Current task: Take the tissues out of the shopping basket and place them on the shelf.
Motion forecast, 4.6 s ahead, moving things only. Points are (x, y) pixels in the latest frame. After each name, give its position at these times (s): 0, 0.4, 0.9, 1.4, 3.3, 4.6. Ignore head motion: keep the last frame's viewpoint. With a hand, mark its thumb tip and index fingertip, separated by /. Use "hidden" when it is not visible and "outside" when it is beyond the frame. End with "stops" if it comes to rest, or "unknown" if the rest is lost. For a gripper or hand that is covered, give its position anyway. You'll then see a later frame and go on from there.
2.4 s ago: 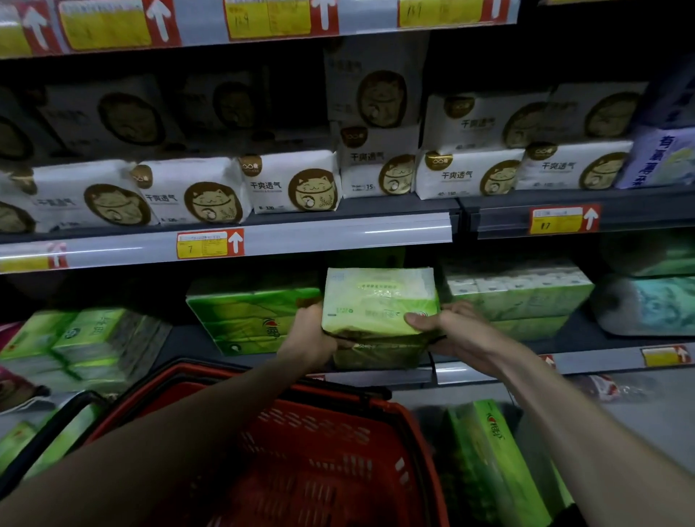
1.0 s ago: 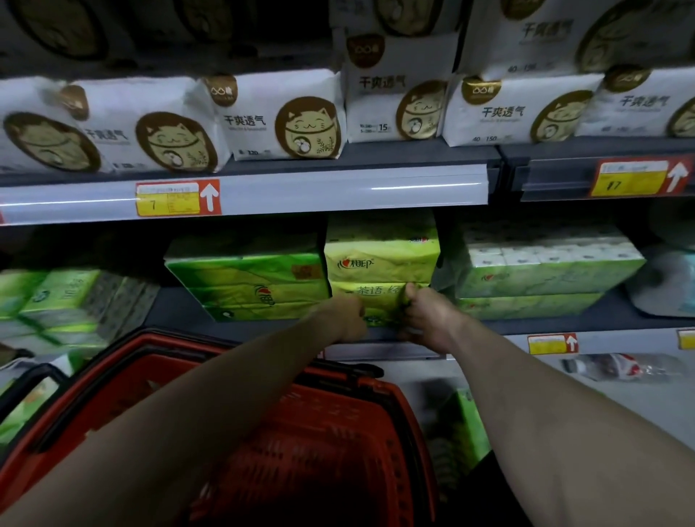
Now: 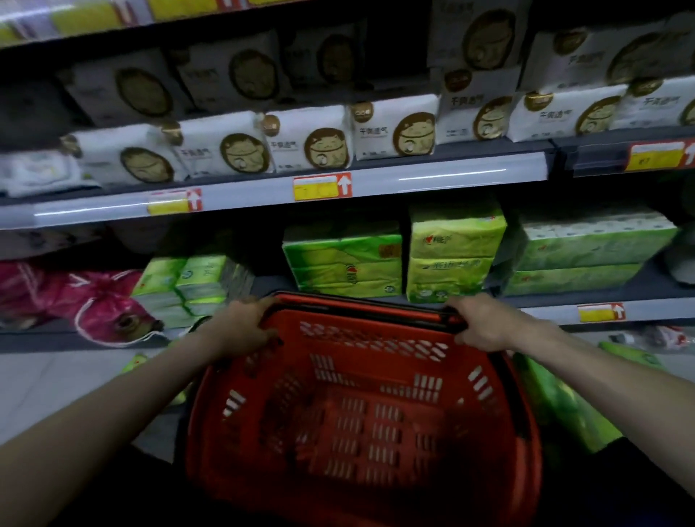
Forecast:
red shopping basket: (364, 418) (383, 394) (383, 385) (372, 352) stops
pale green and white tissue multipack: hidden (59, 437) (59, 437) (79, 459) (220, 323) (631, 228)
left hand: (281, 334)/(278, 302) (266, 348)/(261, 311) (192, 323)/(198, 313) (120, 441)/(110, 376) (122, 285)/(155, 309) (580, 194)/(577, 218)
right hand: (452, 341)/(444, 313) (442, 294)/(434, 266) (352, 318)/(356, 290) (121, 387)/(129, 371) (321, 257)/(329, 288) (681, 202)/(663, 242)

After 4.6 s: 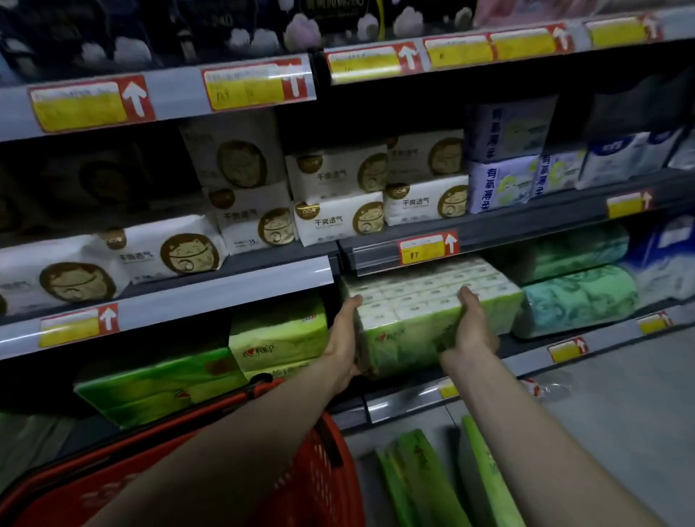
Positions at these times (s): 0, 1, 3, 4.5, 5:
pale green and white tissue multipack: (410, 324) (422, 293) stops
large green tissue pack with handle: (421, 481) (421, 481) outside hidden outside
left hand: (367, 292)/(381, 310) (355, 323)/(361, 322) (416, 438)/(409, 443) outside outside
right hand: (455, 286)/(464, 320) (432, 317)/(442, 302) outside/(440, 447) unknown

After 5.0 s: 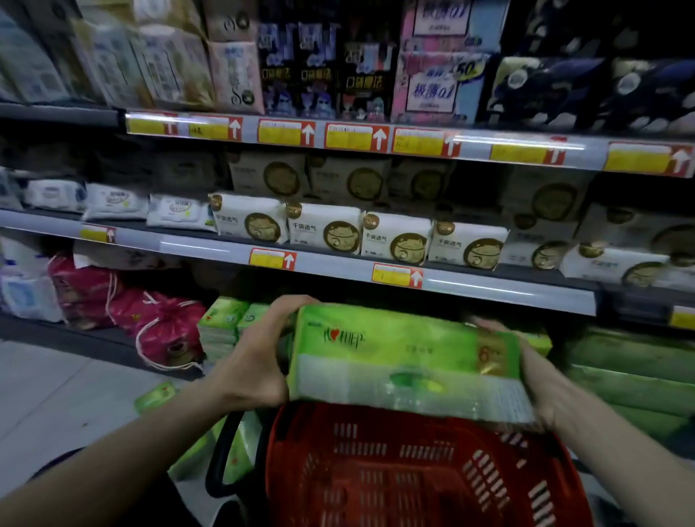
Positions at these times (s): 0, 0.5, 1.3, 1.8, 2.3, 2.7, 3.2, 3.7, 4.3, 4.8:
large green tissue pack with handle: (407, 361) (387, 347) (394, 329) (401, 317) (394, 317) (396, 317) (400, 308) (402, 311) (396, 302) (397, 306)
left hand: (325, 373)/(317, 293) (310, 348)/(313, 359) (337, 324)/(344, 327) (354, 296)/(358, 306) (349, 334)/(345, 326) (354, 322)/(347, 318) (350, 320)/(355, 303) (349, 317)/(351, 320) (355, 319)/(362, 310) (365, 330)/(373, 327)

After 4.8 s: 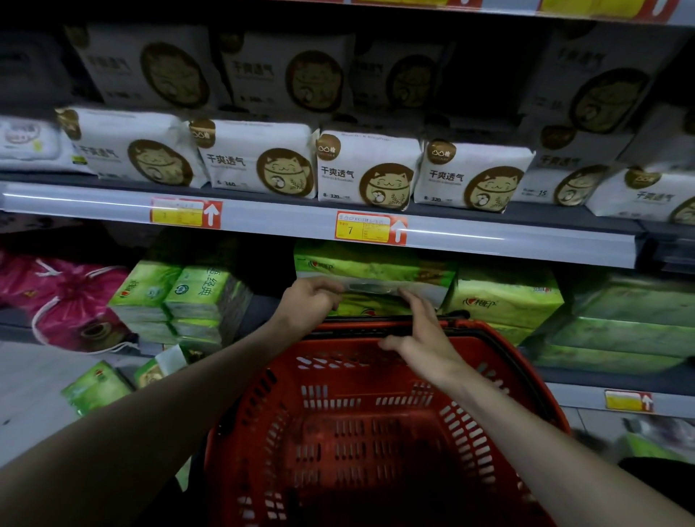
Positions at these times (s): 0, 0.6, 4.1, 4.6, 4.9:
large green tissue pack with handle: (163, 369) (163, 369) (164, 466) (213, 445) (230, 398)
left hand: (333, 300)/(343, 294) (345, 316)/(351, 275) (160, 386)/(142, 403) unknown
right hand: (377, 338)/(398, 286) (379, 328)/(399, 279) (123, 490)/(183, 427) (198, 391)/(241, 382) (210, 351)/(257, 350)

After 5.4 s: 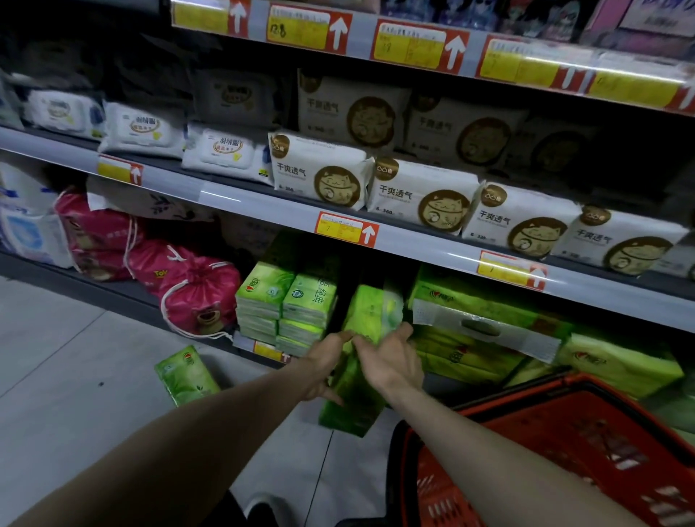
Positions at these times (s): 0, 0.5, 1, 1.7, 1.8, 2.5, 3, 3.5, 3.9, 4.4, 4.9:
large green tissue pack with handle: (364, 356) (372, 345) (375, 321) (382, 305) (382, 304) (377, 310) stops
left hand: (353, 333)/(348, 349) (367, 320)/(349, 333) (362, 314)/(360, 304) (367, 289)/(358, 288) (366, 289)/(359, 290) (433, 316)/(436, 337) (514, 372)/(513, 361) (669, 386)/(672, 377) outside outside outside
right hand: (355, 333)/(400, 329) (386, 324)/(360, 355) (374, 343)/(355, 345) (383, 330)/(363, 324) (382, 332)/(363, 325) (443, 331)/(422, 335) (554, 405)/(539, 391) outside/(669, 372) outside outside outside

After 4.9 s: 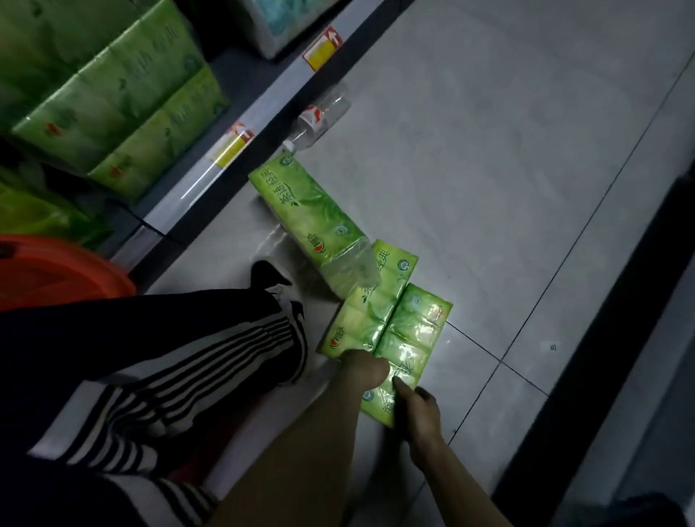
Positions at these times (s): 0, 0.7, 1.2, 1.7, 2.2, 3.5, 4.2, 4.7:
slim green pocket tissue pack: (405, 350) (433, 324) (268, 130) hidden hidden outside outside outside
left hand: (377, 364)/(370, 366) (413, 357)/(395, 358) (249, 236)/(255, 188) unknown
right hand: (392, 383)/(392, 395) (425, 353)/(419, 351) (301, 215)/(291, 193) unknown

